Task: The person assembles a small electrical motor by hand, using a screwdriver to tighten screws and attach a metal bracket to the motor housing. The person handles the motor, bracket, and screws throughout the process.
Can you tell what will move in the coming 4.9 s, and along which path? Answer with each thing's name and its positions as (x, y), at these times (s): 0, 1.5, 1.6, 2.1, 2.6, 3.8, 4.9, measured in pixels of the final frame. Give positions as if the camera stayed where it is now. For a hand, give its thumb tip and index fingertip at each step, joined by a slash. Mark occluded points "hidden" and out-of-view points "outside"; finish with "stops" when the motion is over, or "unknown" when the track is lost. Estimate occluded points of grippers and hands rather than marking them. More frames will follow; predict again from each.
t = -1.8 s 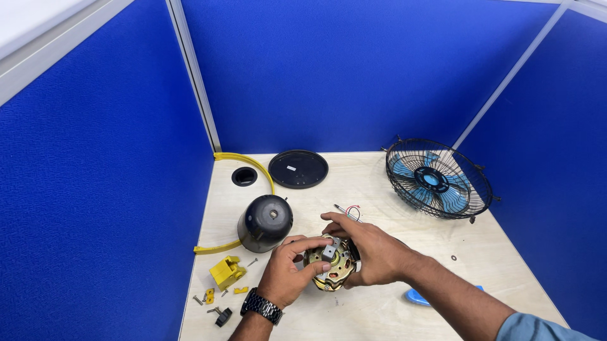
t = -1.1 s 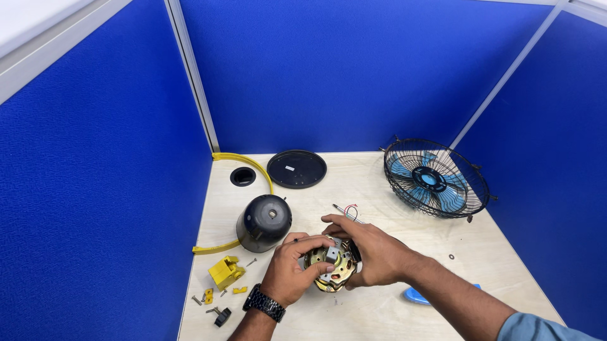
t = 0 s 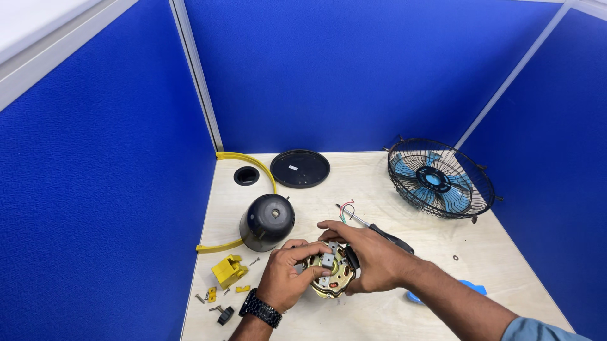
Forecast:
left hand: (327, 275)/(329, 251) (332, 271)/(333, 245) (333, 271)/(333, 245) (332, 272)/(333, 244) (331, 268)/(332, 242) (281, 279)/(285, 267) (264, 336)/(254, 319)
right hand: (347, 297)/(319, 225) (348, 293)/(331, 233) (350, 293)/(331, 233) (348, 293)/(333, 235) (348, 293)/(332, 229) stops

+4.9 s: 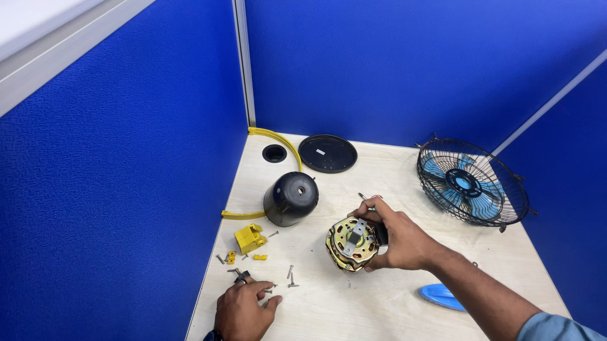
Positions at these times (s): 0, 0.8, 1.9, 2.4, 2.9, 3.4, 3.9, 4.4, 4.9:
small silver screw: hidden (248, 307) (248, 307) (248, 307) (248, 307) (248, 307) (250, 305) (243, 295) (263, 274)
left hand: (277, 304)/(269, 288) (246, 319)/(243, 304) (258, 289)/(257, 285) (238, 288)/(235, 287) (245, 288)/(242, 284) (243, 310)/(242, 295) (249, 311)/(246, 305) (244, 299)/(240, 296) (252, 296)/(249, 286)

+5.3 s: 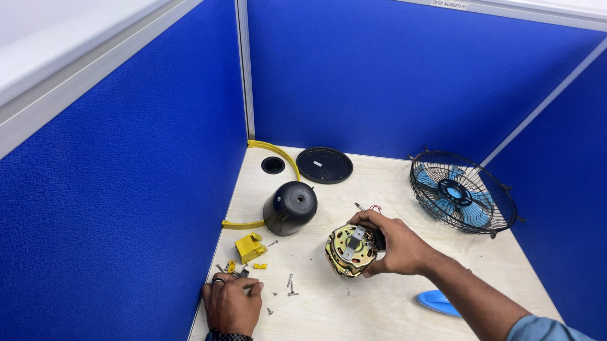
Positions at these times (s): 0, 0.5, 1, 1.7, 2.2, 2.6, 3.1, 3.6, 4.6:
black-handled screwdriver: hidden hidden hidden hidden hidden hidden (391, 238) (413, 189) (390, 182)
small silver screw: (282, 266) (306, 239) (357, 224) (359, 228) hidden hidden hidden hidden hidden
left hand: (262, 290)/(253, 287) (304, 244)/(303, 238) (355, 227)/(355, 222) (357, 228)/(356, 226) (374, 281)/(354, 221) (366, 285)/(348, 219) (368, 283)/(350, 227) (368, 280)/(355, 229) (371, 281)/(357, 227)
right hand: (363, 278)/(348, 220) (363, 280)/(350, 224) (362, 280)/(350, 219) (366, 280)/(353, 218) (363, 277)/(354, 209) (378, 274)/(357, 202) (398, 264)/(408, 244) (406, 190)/(417, 175) (386, 182)/(392, 144)

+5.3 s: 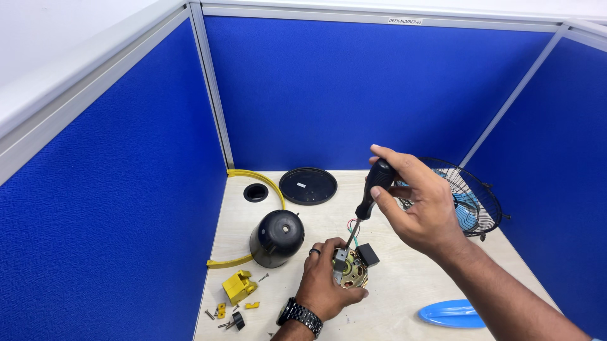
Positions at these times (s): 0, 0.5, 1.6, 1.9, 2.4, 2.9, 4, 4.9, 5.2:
right hand: (372, 187)/(372, 148) (358, 188)/(354, 157) (366, 178)/(362, 152) (360, 182)/(361, 161) (372, 177)/(366, 154) (372, 179)/(367, 158) (364, 179)/(364, 160) (366, 178)/(362, 156) (354, 187)/(355, 165)

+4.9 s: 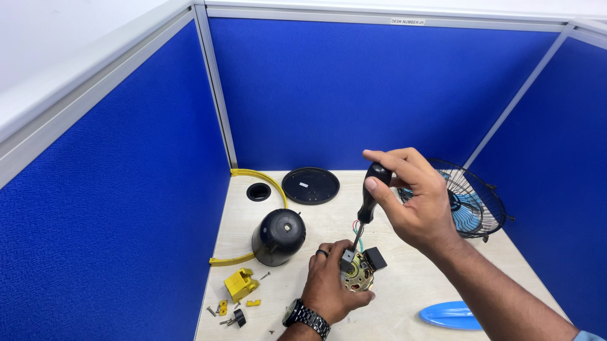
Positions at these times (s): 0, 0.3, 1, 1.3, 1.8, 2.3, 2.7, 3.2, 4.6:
right hand: (370, 180)/(366, 157) (358, 189)/(358, 167) (367, 183)/(364, 161) (374, 182)/(366, 161) (370, 178)/(366, 162) (355, 181)/(365, 168) (358, 182)/(356, 164) (361, 182)/(358, 159) (360, 182)/(366, 161)

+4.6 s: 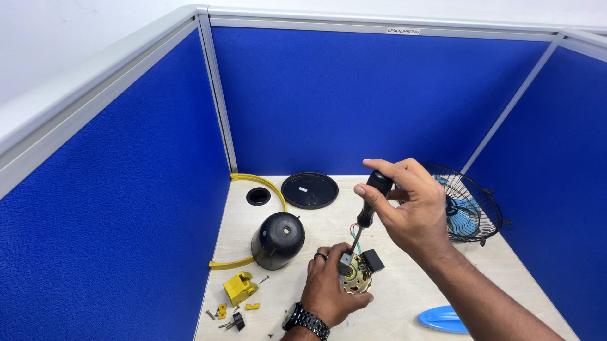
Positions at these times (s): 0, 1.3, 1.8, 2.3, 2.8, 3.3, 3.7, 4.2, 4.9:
left hand: (369, 303)/(346, 248) (368, 303)/(346, 249) (368, 304)/(348, 250) (370, 302)/(348, 249) (367, 299)/(344, 248) (369, 298)/(345, 248) (370, 300)/(346, 247) (371, 300)/(347, 248) (365, 291)/(337, 245)

